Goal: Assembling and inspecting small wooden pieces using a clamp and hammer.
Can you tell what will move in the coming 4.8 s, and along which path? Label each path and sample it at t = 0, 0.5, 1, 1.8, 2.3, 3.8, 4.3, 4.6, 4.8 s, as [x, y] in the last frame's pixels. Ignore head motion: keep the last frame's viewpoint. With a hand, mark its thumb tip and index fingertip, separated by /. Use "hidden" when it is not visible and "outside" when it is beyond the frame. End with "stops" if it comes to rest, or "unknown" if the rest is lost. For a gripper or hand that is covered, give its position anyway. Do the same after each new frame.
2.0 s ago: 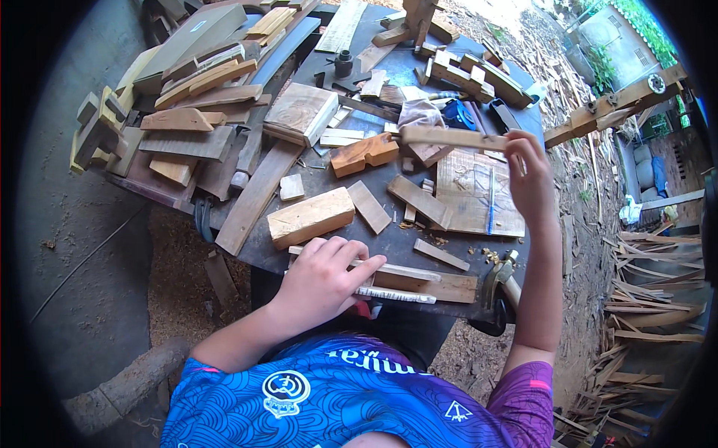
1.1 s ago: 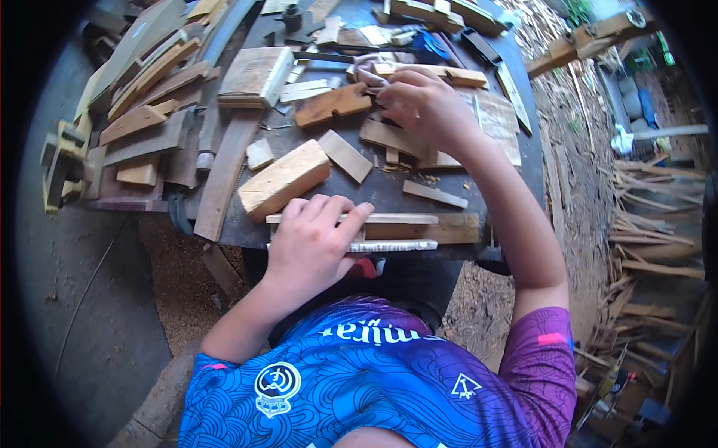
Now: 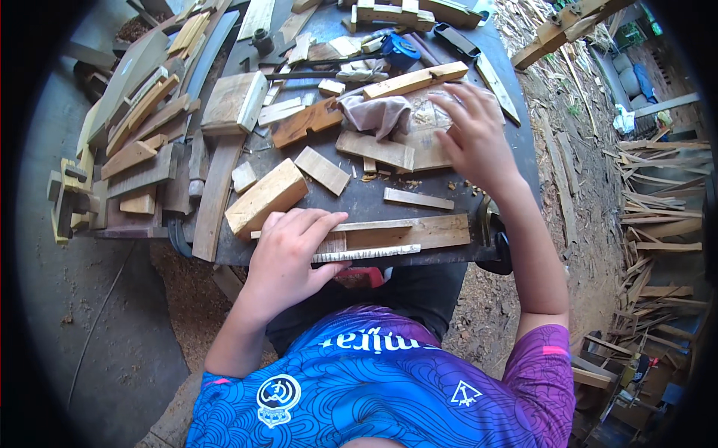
left hand: [340, 265]/[344, 217] [339, 266]/[344, 220] [338, 264]/[338, 221] [323, 255]/[323, 213] [306, 235]/[295, 194] [347, 257]/[331, 204] [238, 207]/[214, 185] [244, 206]/[224, 188] [247, 208]/[225, 188]
right hand: [439, 129]/[435, 96] [390, 110]/[383, 77] [378, 98]/[370, 59] [564, 329]/[553, 319] [512, 299]/[512, 297] [436, 291]/[437, 293] [442, 287]/[446, 292] [446, 283]/[450, 288] [448, 284]/[451, 288]

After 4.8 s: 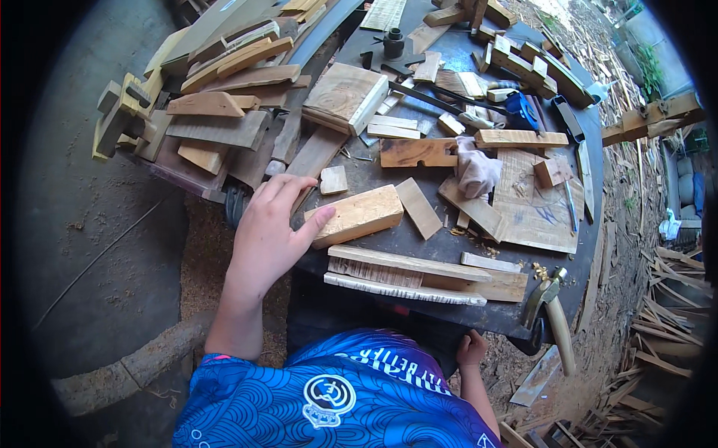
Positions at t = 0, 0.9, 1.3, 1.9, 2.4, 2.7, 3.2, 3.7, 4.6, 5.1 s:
left hand: [326, 212]/[309, 181] [371, 149]/[343, 117] [332, 182]/[318, 156] [257, 135]/[239, 116] [264, 150]/[248, 127] [296, 204]/[294, 192] [325, 209]/[325, 198] [302, 236]/[301, 230] [428, 256]/[437, 239] [458, 263]/[475, 224]

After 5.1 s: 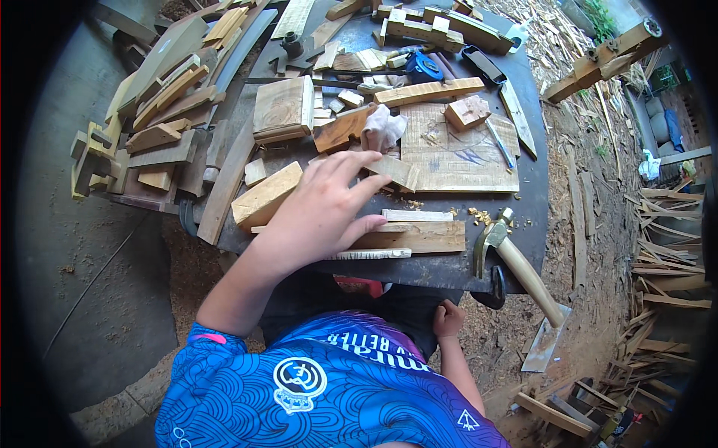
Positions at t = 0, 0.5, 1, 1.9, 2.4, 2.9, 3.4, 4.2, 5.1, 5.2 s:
pale pink rag: [383, 128] [383, 128] [383, 128] [383, 128] [383, 128] [383, 128] [393, 162] stops
notched orange-brown wooden piece: [343, 129] [343, 129] [343, 129] [343, 129] [343, 129] [344, 127] [338, 165] [343, 164] [335, 174] [335, 174]
left hand: [377, 220]/[384, 179] [326, 241]/[337, 213] [293, 246]/[301, 224] [300, 246]/[310, 225] [302, 226]/[301, 191] [327, 157]/[328, 116] [321, 186]/[312, 160] [323, 191]/[321, 165] [181, 224]/[181, 214] [179, 236]/[179, 227]
right hand: [440, 306]/[440, 311] [441, 307]/[440, 312] [443, 306]/[443, 312] [444, 303]/[447, 310] [438, 306]/[440, 312] [437, 305]/[438, 310] [439, 306]/[438, 310] [437, 305]/[436, 309] [454, 291]/[456, 299] [456, 291]/[459, 299]

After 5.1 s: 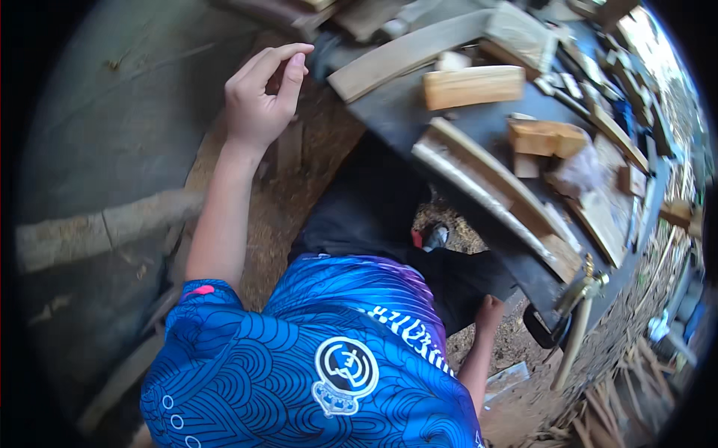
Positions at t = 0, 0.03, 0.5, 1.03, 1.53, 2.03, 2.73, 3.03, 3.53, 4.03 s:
left hand: [305, 58]/[311, 48] [288, 71]/[294, 62] [311, 209]/[313, 210] [312, 220]/[312, 217] [327, 158]/[328, 155] [328, 194]/[327, 191] [349, 150]/[352, 153] [352, 152]/[356, 158] [363, 142]/[356, 123] [391, 169]/[381, 124]
right hand: [487, 296]/[483, 304] [489, 297]/[485, 306] [502, 305]/[498, 316] [519, 308]/[516, 319] [512, 336]/[504, 344] [466, 349]/[457, 352] [456, 342]/[448, 339] [464, 327]/[458, 326] [484, 343]/[495, 346] [552, 328]/[559, 330]

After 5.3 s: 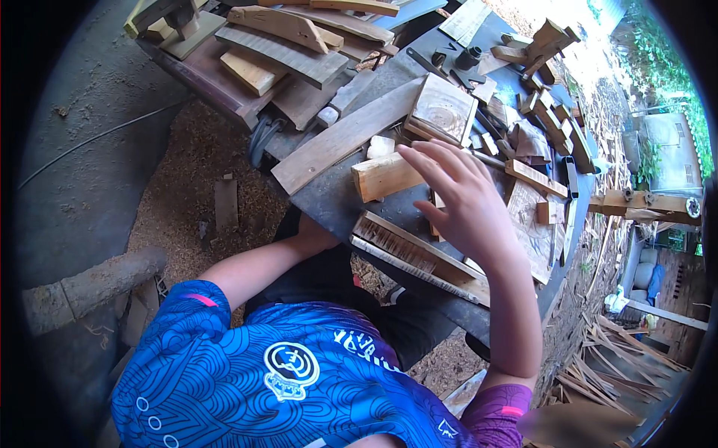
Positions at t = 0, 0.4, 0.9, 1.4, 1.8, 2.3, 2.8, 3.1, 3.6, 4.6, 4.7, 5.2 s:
long wooden channel assembly: [421, 255] [421, 255] [421, 255] [421, 255] [437, 245] [452, 220] [488, 229] [503, 230] [501, 224] [486, 201] [485, 207] [463, 228]
thick pale wooden block: [388, 175] [470, 176] [553, 275] [551, 332] [548, 342] [502, 314] [476, 320] [486, 313] [490, 299] [462, 281] [466, 282] [477, 285]
left hand: [368, 211]/[363, 179] [343, 222]/[343, 198] [332, 280]/[342, 262] [396, 280]/[448, 258] [395, 260]/[432, 231] [470, 237]/[464, 229] [497, 278]/[501, 214] [511, 281]/[522, 207] [492, 294]/[515, 196] [504, 273]/[504, 177] [505, 271]/[506, 181] [498, 275]/[486, 220]
right hand: [426, 202]/[408, 155] [487, 187]/[472, 171] [543, 279]/[531, 244] [549, 343]/[554, 306] [553, 346]/[554, 302] [488, 330]/[507, 284] [452, 332]/[478, 292] [466, 321]/[487, 271] [474, 300]/[491, 249] [438, 290]/[476, 277] [449, 286]/[487, 289] [467, 285]/[494, 291]

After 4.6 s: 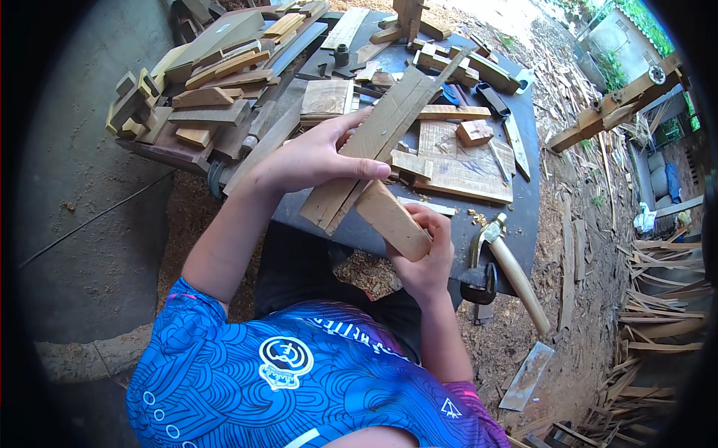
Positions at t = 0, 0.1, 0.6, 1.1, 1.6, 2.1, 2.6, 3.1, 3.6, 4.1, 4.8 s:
long wooden channel assembly: [379, 143] [383, 149] [382, 178] [363, 184] [371, 178] [392, 170] [384, 175] [376, 183] [380, 180] [386, 192] [340, 233]
thick pale wooden block: [393, 220] [394, 218] [408, 217] [451, 200] [428, 206] [392, 225] [408, 221] [446, 210] [441, 202] [428, 221] [434, 215]
left hand: [389, 177]/[380, 116] [393, 177]/[385, 119] [397, 187]/[394, 161] [405, 173]/[394, 169] [416, 170]/[402, 165] [446, 167]/[419, 147] [423, 181]/[412, 154] [416, 190]/[416, 170] [436, 187]/[438, 168] [409, 213]/[434, 172] [358, 254]/[387, 224]
right hand: [384, 242]/[410, 214] [395, 236]/[419, 217] [415, 229]/[426, 215] [441, 220]/[470, 202] [426, 228]/[451, 203] [390, 248]/[407, 220] [399, 239]/[422, 209] [438, 231]/[463, 203] [434, 228]/[462, 203] [428, 240]/[458, 211] [430, 237]/[445, 199]

